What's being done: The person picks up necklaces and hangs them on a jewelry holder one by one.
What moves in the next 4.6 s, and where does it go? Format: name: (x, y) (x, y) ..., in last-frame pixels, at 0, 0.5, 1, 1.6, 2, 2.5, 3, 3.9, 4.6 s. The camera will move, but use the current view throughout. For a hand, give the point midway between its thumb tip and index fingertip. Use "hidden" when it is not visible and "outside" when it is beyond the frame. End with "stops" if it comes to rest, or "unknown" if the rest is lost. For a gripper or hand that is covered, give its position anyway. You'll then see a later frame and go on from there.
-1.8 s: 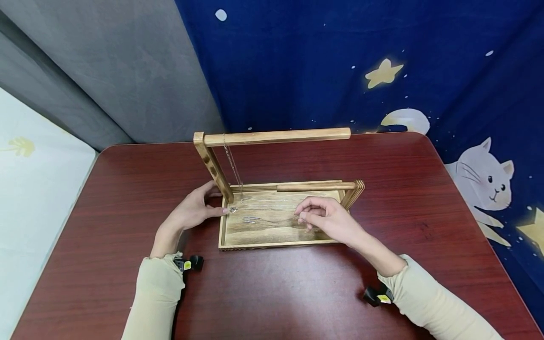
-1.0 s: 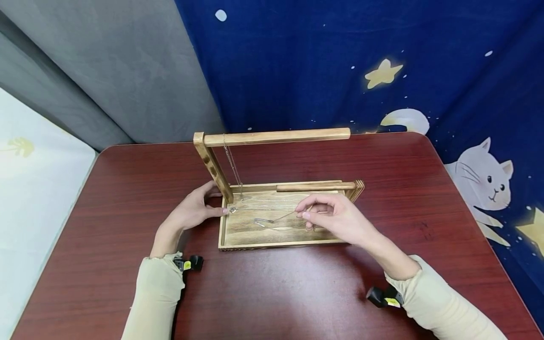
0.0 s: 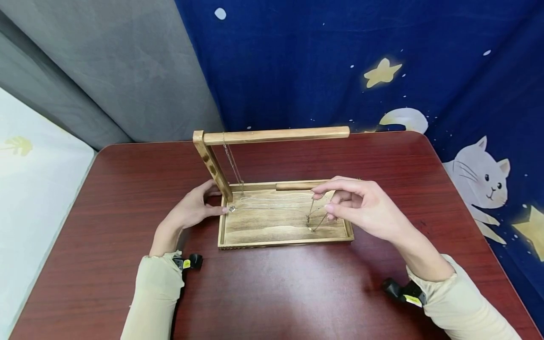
dark silver chain necklace with small pendant: (317, 212) (322, 205) (338, 200) (363, 192) (377, 184) (380, 175) (378, 159) (351, 151) (332, 151)
right hand: (317, 201) (327, 194) (345, 190) (374, 180) (392, 164) (396, 149) (393, 137) (362, 125) (340, 126)

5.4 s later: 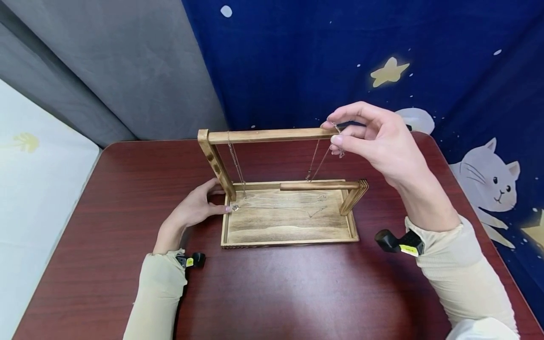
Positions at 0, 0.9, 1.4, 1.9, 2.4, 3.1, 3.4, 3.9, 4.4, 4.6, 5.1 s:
dark silver chain necklace with small pendant: (321, 154) (293, 157) (285, 157) (273, 159) (258, 161) (249, 164) stops
right hand: (327, 129) (293, 131) (277, 133) (261, 135) (250, 141) (237, 143) (237, 145) (234, 148) (236, 155) (237, 156) (240, 159)

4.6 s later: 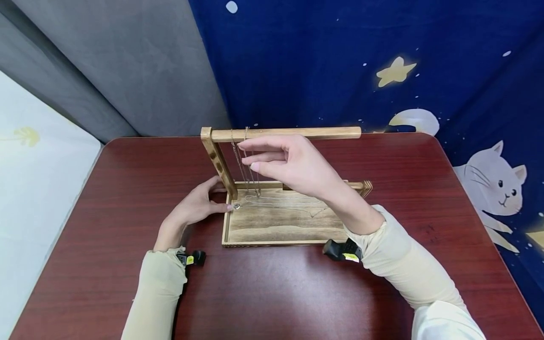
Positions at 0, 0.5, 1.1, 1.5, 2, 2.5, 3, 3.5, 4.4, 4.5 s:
right hand: (240, 155) (244, 158) (257, 158) (268, 158) (281, 159) (297, 161) (312, 165) (319, 173) (333, 191) (333, 195)

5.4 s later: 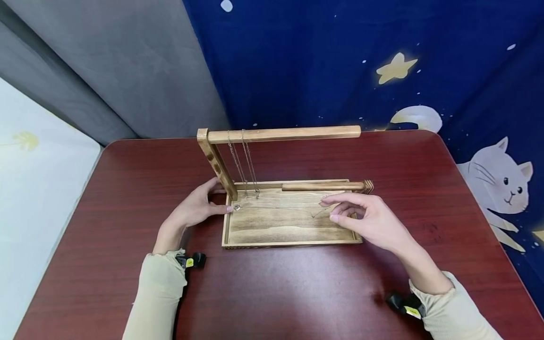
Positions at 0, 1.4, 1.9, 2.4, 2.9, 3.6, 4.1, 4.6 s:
right hand: (322, 210) (308, 215) (304, 213) (299, 210) (296, 210) (294, 212) (293, 216) (293, 217)

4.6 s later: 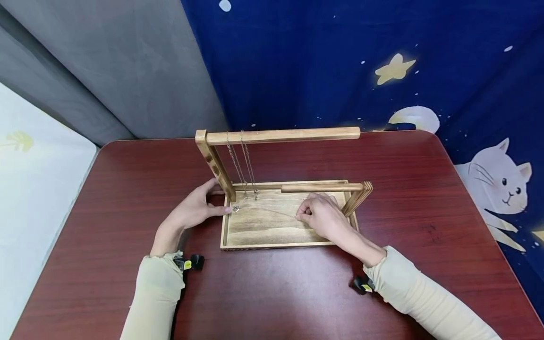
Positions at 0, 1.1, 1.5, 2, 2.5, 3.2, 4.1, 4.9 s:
fine silver necklace with crystal pendant: (280, 212) (283, 210) (282, 212) (282, 213) (284, 218) (289, 219) (306, 223) (328, 214)
right hand: (292, 218) (291, 211) (289, 211) (289, 214) (290, 220) (293, 222) (304, 215) (326, 207)

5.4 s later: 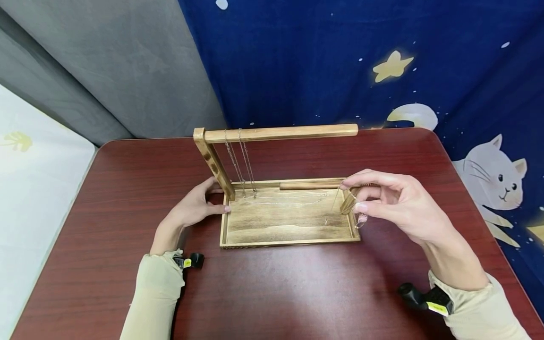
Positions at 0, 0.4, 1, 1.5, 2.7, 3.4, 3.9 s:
fine silver necklace with crystal pendant: (345, 205) (359, 201) (379, 194) (389, 182) (363, 150) (350, 146) (338, 149)
right hand: (346, 198) (363, 192) (388, 183) (400, 169) (373, 133) (357, 126) (345, 123)

